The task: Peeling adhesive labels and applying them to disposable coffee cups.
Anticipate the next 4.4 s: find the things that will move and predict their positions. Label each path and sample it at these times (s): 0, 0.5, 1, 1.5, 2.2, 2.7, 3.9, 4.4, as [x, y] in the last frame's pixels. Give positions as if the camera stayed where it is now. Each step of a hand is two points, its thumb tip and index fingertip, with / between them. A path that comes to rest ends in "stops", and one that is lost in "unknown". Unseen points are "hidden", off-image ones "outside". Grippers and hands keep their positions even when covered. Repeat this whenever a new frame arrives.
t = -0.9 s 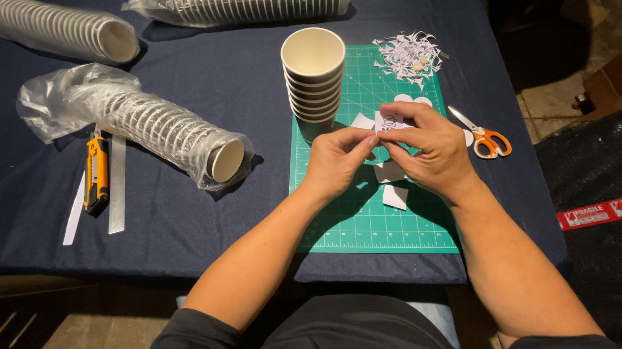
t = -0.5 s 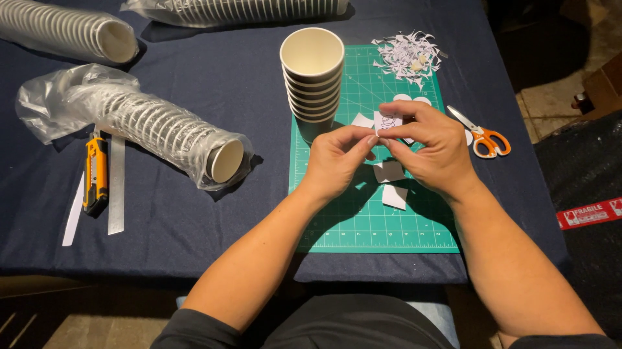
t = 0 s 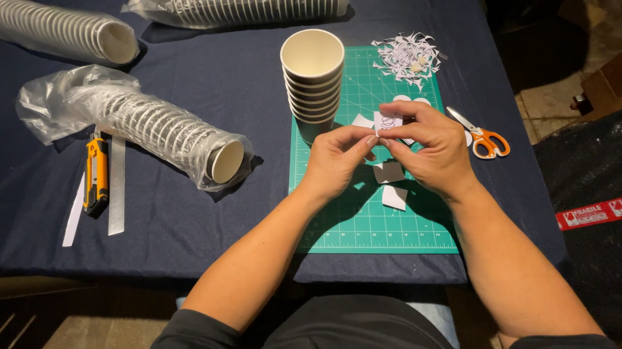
stack of dark paper coffee cups: [312, 88] [312, 88] [312, 88] [312, 88] [312, 88] [312, 88] [358, 100] [381, 118]
printed adhesive label: [388, 123] [387, 122] [381, 127] [378, 130] [373, 129] [389, 123] [443, 51] [448, 50]
left hand: [376, 138]/[380, 133] [375, 138]/[377, 132] [371, 141]/[373, 139] [369, 145]/[372, 143] [365, 134]/[371, 134] [350, 136]/[349, 126] [335, 99]/[371, 120] [390, 155]/[369, 108]
right hand: [383, 137]/[380, 134] [384, 134]/[378, 133] [377, 139]/[373, 136] [380, 135]/[380, 135] [377, 138]/[378, 137] [399, 119]/[399, 119] [395, 123]/[446, 68] [387, 134]/[452, 69]

